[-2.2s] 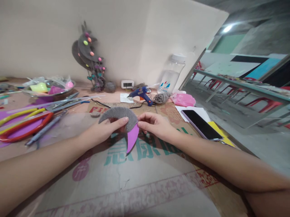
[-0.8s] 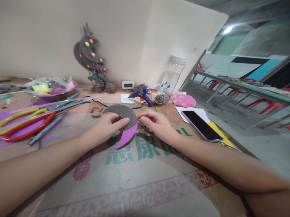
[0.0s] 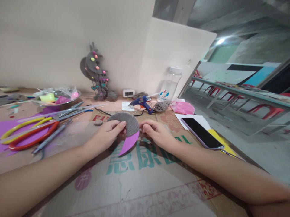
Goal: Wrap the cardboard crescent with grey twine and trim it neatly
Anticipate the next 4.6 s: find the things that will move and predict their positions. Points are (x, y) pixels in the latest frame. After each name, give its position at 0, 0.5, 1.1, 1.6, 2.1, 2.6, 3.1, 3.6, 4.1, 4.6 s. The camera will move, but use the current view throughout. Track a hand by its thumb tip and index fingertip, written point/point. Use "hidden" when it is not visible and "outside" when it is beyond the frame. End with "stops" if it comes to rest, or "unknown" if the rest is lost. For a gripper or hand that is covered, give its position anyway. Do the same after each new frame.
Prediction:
purple crescent wrapped in grey twine: (130, 123) (131, 125) (134, 127) (134, 129) (134, 133) (133, 133) stops
small metal thread snips: hidden hidden (147, 108) (142, 126) (148, 116) (140, 134) (137, 135) stops
left hand: (128, 122)/(125, 133) (128, 124)/(124, 135) (132, 130)/(129, 136) (131, 128)/(128, 136) (129, 124)/(126, 132) (128, 124)/(126, 133) stops
right hand: (141, 125)/(139, 129) (141, 125)/(138, 124) (150, 116)/(147, 115) (138, 130)/(141, 133) (144, 121)/(146, 125) (140, 136)/(134, 125) (140, 135)/(136, 129) stops

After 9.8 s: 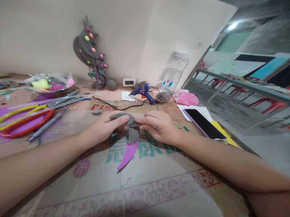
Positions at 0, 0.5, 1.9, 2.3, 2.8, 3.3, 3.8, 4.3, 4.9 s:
small metal thread snips: (136, 125) (137, 126) (137, 127) (136, 127) (138, 125) (141, 124) (137, 125) (137, 126) (147, 120)
right hand: (142, 126)/(136, 121) (142, 126)/(136, 122) (141, 127)/(136, 122) (141, 127)/(135, 122) (141, 128)/(135, 124) (142, 126)/(137, 120) (142, 126)/(137, 121) (141, 127)/(136, 123) (138, 121)/(143, 127)

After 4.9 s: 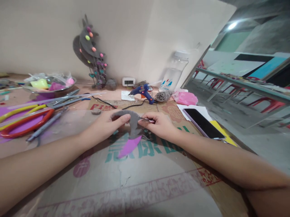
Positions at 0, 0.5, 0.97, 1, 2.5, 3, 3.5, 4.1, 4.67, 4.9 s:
purple crescent wrapped in grey twine: (134, 124) (137, 115) (135, 120) (135, 120) (131, 120) (127, 118) stops
small metal thread snips: (146, 119) (150, 114) (148, 117) (148, 117) (152, 116) (134, 129) stops
left hand: (131, 116)/(127, 121) (132, 117)/(130, 126) (132, 122)/(128, 130) (132, 122)/(128, 129) (130, 117)/(127, 127) (128, 114)/(123, 127) (128, 114)/(124, 128) stops
right hand: (138, 121)/(143, 126) (143, 114)/(152, 121) (139, 118)/(147, 125) (139, 118)/(147, 125) (144, 118)/(141, 116) (138, 132)/(135, 126) stops

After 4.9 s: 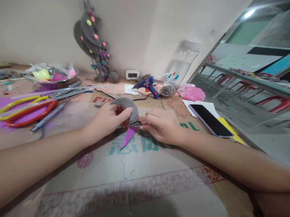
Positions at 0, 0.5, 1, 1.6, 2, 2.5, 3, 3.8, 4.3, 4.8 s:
small metal thread snips: (139, 124) (138, 124) (139, 124) (138, 125) (138, 125) (140, 120) (140, 121) (140, 122) (140, 122) (152, 109)
left hand: (133, 110)/(128, 124) (134, 109)/(128, 123) (133, 109)/(128, 122) (134, 111)/(128, 121) (134, 110)/(128, 122) (133, 105)/(130, 118) (133, 105)/(130, 115) (135, 105)/(131, 116) (135, 105)/(131, 117) (134, 104)/(131, 115)
right hand: (142, 126)/(139, 122) (142, 125)/(139, 123) (142, 126)/(139, 122) (142, 128)/(140, 123) (142, 126)/(140, 122) (144, 123)/(141, 117) (144, 123)/(141, 117) (143, 124)/(140, 119) (143, 124)/(140, 119) (145, 112)/(143, 110)

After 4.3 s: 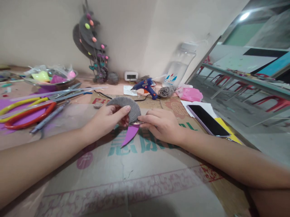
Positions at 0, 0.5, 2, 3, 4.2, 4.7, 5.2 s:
small metal thread snips: (139, 122) (151, 110) (149, 111) (141, 121) stops
left hand: (133, 106)/(129, 118) (133, 105)/(130, 116) (135, 112)/(129, 121) stops
right hand: (142, 124)/(139, 120) (144, 113)/(142, 111) (142, 114)/(142, 117) (142, 123)/(140, 118) (141, 125)/(140, 120) stops

